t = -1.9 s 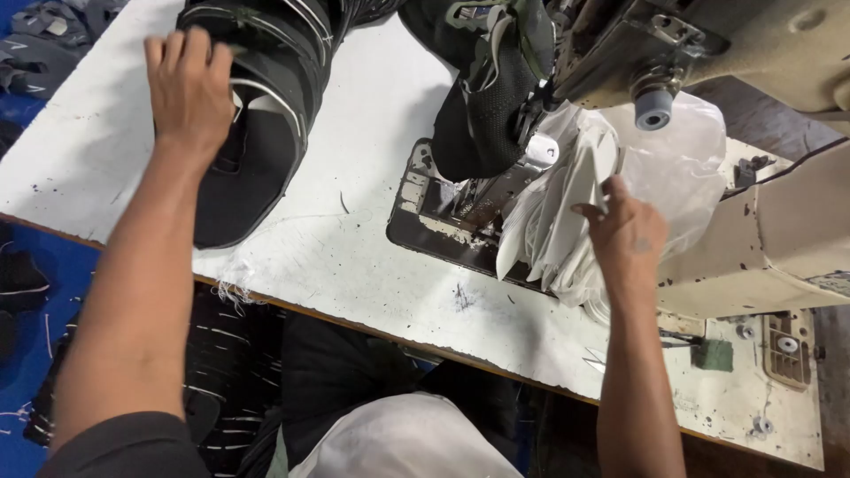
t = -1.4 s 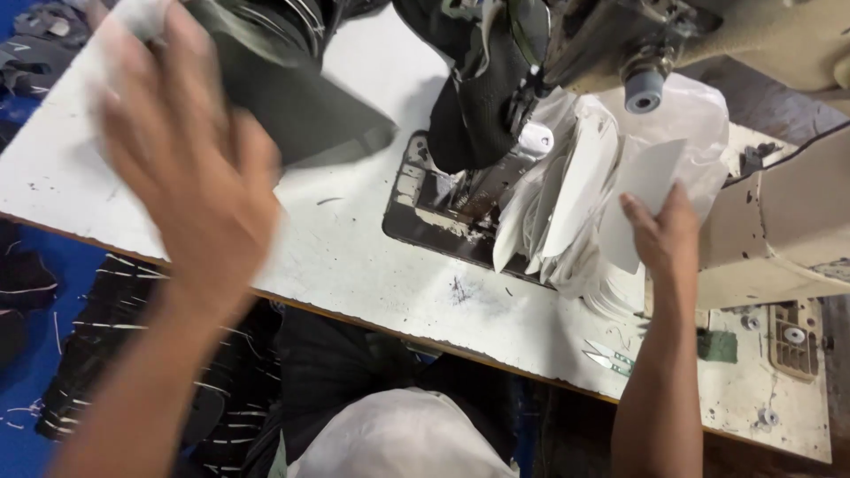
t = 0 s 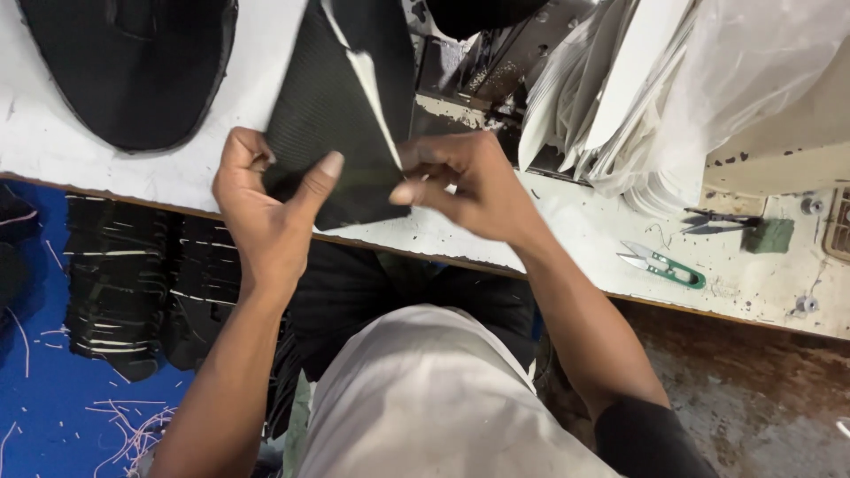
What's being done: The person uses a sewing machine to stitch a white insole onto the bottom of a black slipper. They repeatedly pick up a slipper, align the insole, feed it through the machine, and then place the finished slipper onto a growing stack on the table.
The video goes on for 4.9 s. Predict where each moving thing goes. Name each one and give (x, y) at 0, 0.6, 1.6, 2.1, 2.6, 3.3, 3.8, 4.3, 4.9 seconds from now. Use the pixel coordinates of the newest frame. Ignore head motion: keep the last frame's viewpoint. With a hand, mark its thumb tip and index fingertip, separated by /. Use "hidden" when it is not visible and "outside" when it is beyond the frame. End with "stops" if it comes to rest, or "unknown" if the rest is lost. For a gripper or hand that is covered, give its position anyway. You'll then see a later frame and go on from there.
black shoe upper with green trim: (343, 119) (471, 95) (486, 10) outside outside outside stops
black shoe upper with green trim: (133, 60) (133, 60) (133, 60) (133, 60) (133, 60) (184, 6) (255, 52) (331, 46) (313, 98)
white half-moon insert: (369, 93) (547, 51) (555, 70) (564, 6) (562, 1) hidden hidden hidden hidden
white half-moon insert: hidden hidden hidden hidden hidden (708, 39) (797, 25) (606, 76) (453, 104)
left hand: (334, 158)/(289, 156) (510, 54)/outside (494, 55)/outside outside outside outside (282, 131)/(265, 146) (342, 152)/(327, 138) (295, 143)/(288, 122)
right hand: (398, 186)/(390, 166) (522, 148)/(533, 63) (556, 38)/(603, 24) outside unknown

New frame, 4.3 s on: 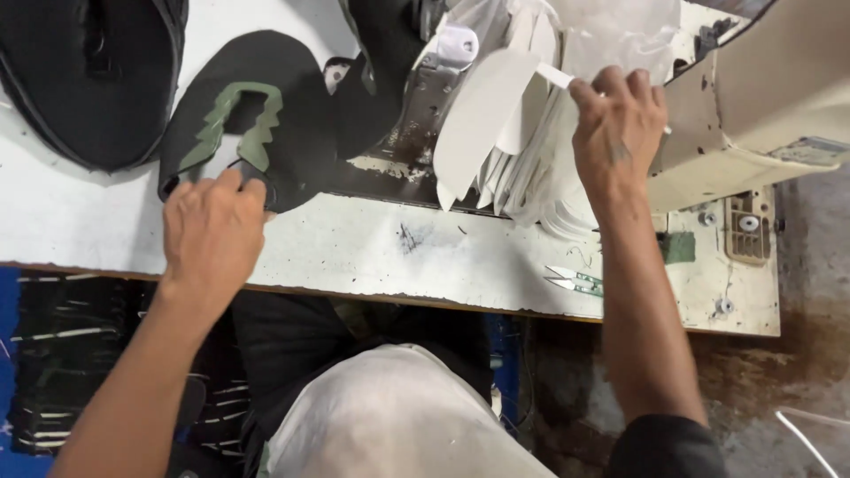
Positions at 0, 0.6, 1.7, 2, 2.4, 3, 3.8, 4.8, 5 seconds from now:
black shoe upper with green trim: (250, 122) (188, 183) (360, 126) (418, 90) (386, 40) (390, 13) outside outside outside
black shoe upper with green trim: (90, 73) (90, 73) (90, 73) (90, 73) (90, 73) (90, 73) (90, 73) (97, 68) (106, 62)
white half-moon insert: (489, 117) (343, 158) hidden hidden hidden hidden hidden hidden hidden
left hand: (261, 214)/(244, 203) (198, 211)/(193, 194) (376, 123)/(357, 67) (404, 68)/(393, 7) (368, 35)/outside (392, 38)/outside outside outside outside
right hand: (594, 86)/(582, 88) (378, 184)/(375, 168) (414, 202)/(415, 124) (439, 178)/(442, 99) (395, 134)/(431, 94) (437, 84)/(468, 57) unknown

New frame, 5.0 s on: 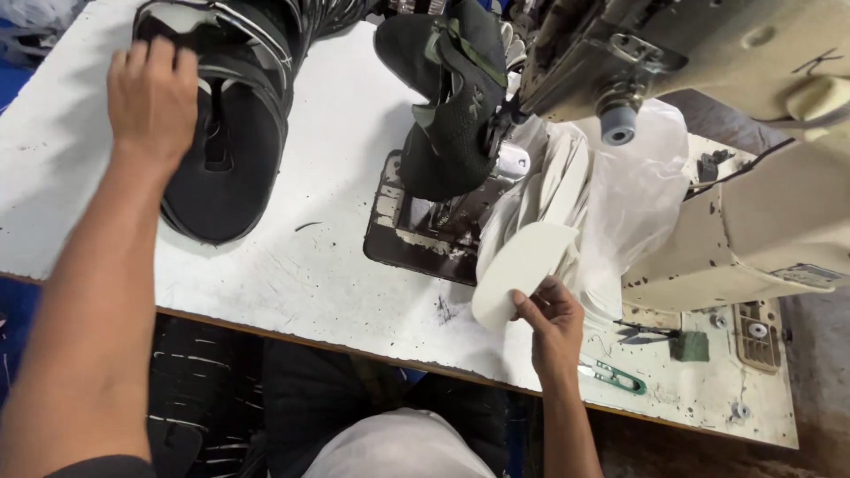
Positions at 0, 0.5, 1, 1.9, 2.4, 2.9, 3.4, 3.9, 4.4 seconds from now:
black shoe upper with green trim: (223, 139) (210, 157) (265, 150) (291, 263) (299, 274) (329, 267) (438, 233) (462, 218) (431, 194)
white half-moon insert: (522, 272) (500, 291) (501, 276) (422, 281) (321, 251) (352, 254) hidden hidden hidden
left hand: (169, 77)/(178, 78) (156, 94)/(159, 89) (182, 199)/(171, 158) (283, 296)/(272, 276) (294, 303)/(283, 284) (328, 272)/(288, 225) (462, 213)/(449, 172) (474, 178)/(475, 147) (432, 243)/(441, 174)
right hand: (516, 299)/(522, 284) (498, 314)/(500, 304) (506, 297)/(507, 287) (439, 306)/(444, 300) (351, 296)/(341, 285) (360, 315)/(358, 262) (479, 267)/(479, 215) (493, 246)/(490, 199) (472, 229)/(495, 213)

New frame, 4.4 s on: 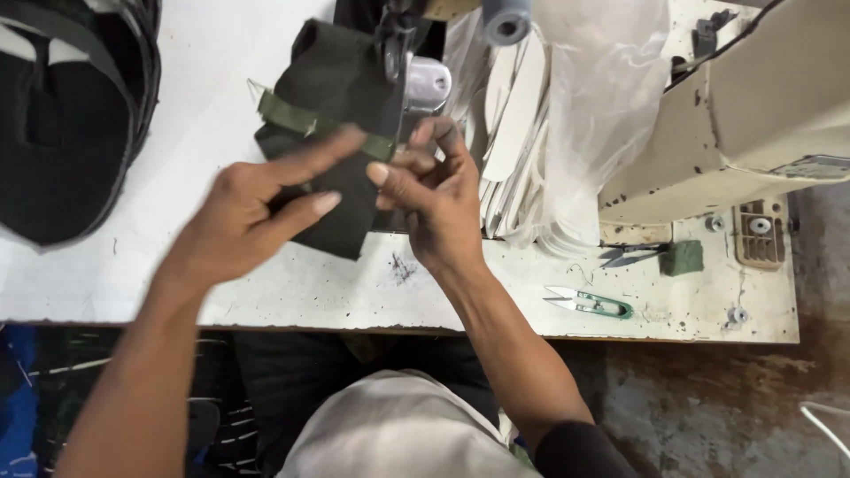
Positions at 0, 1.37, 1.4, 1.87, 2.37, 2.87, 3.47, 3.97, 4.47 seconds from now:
black shoe upper with green trim: (332, 133) (372, 110) (372, 108) (344, 111) stops
black shoe upper with green trim: (60, 126) (60, 126) (60, 126) outside (126, 188) (226, 233) (186, 250) (190, 241) (303, 216)
white half-moon insert: hidden hidden hidden (534, 80) (616, 119) (568, 178) (274, 208) (214, 205) hidden
left hand: (331, 200)/(324, 106) (384, 38)/outside (382, 38)/outside (146, 75)/(86, 32) unknown

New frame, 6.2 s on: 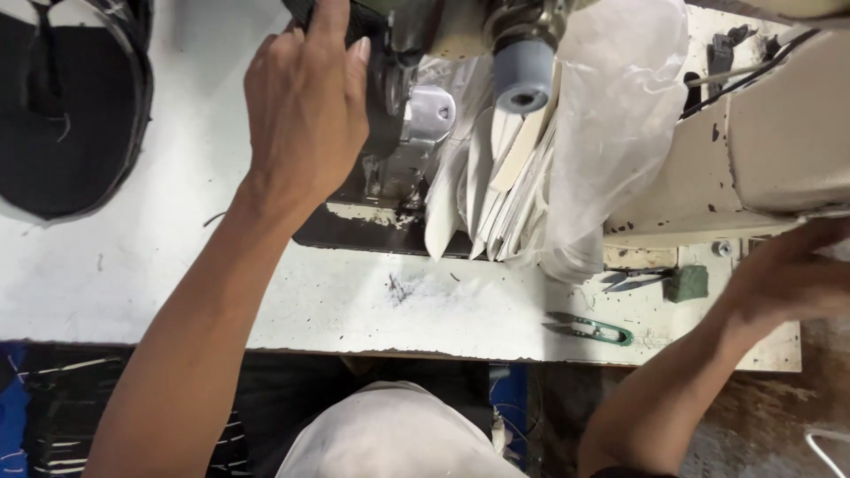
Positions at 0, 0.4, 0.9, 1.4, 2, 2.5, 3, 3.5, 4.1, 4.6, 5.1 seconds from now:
black shoe upper with green trim: (365, 93) (366, 87) (358, 70) (358, 70) (358, 70) (358, 70) (358, 70) (358, 70) (358, 70) (358, 70) hidden
black shoe upper with green trim: (64, 106) (64, 106) (64, 106) (87, 92) (49, 138) (249, 184) (184, 226) (251, 251) (257, 241) (377, 200) (342, 166)
cream half-moon insert: (521, 146) (521, 146) (521, 146) (521, 146) (471, 124) (527, 139) (391, 254) (185, 292) (186, 296) hidden hidden
left hand: (363, 49)/outside (345, 39)/outside (265, 64)/outside outside (113, 225)/(95, 237) (261, 273)/(260, 271) (149, 290)/(119, 261) (227, 322)/(213, 303) (207, 278)/(136, 233) (384, 180)/(361, 118) (355, 101)/(344, 24)
right hand: (837, 226)/(834, 230) (826, 237)/outside (504, 128)/(530, 107) (510, 173)/(522, 139) (472, 167)/(493, 129) (518, 151)/(542, 129) (442, 251)/(445, 231) (276, 289)/(261, 281) (278, 315)/(252, 248) (431, 244)/(419, 174) (383, 224)/(410, 172)

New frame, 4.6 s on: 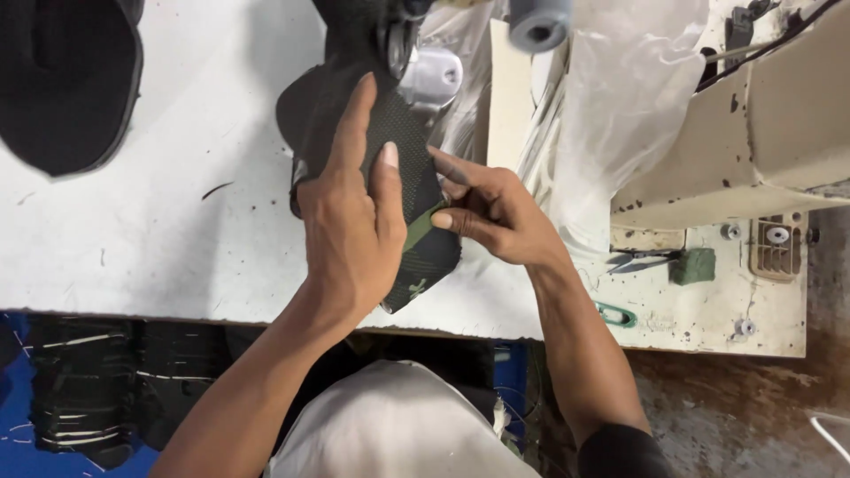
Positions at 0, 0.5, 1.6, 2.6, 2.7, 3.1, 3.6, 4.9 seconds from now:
black shoe upper with green trim: (379, 179) (347, 135) (371, 77) (353, 79) stops
black shoe upper with green trim: (66, 80) (66, 80) (66, 80) (62, 63) (57, 88) (172, 203) (133, 249) (338, 231)
cream half-moon insert: (509, 96) (509, 96) (509, 96) (533, 106) (541, 123) (607, 137) (430, 269) (387, 203)
left hand: (386, 154)/(363, 88) (357, 70)/outside (371, 38)/outside outside outside (267, 301)/(239, 297) (164, 280)/(106, 284) (331, 206)/(307, 151)
right hand: (433, 224)/(422, 151) (384, 201)/(413, 148) unknown

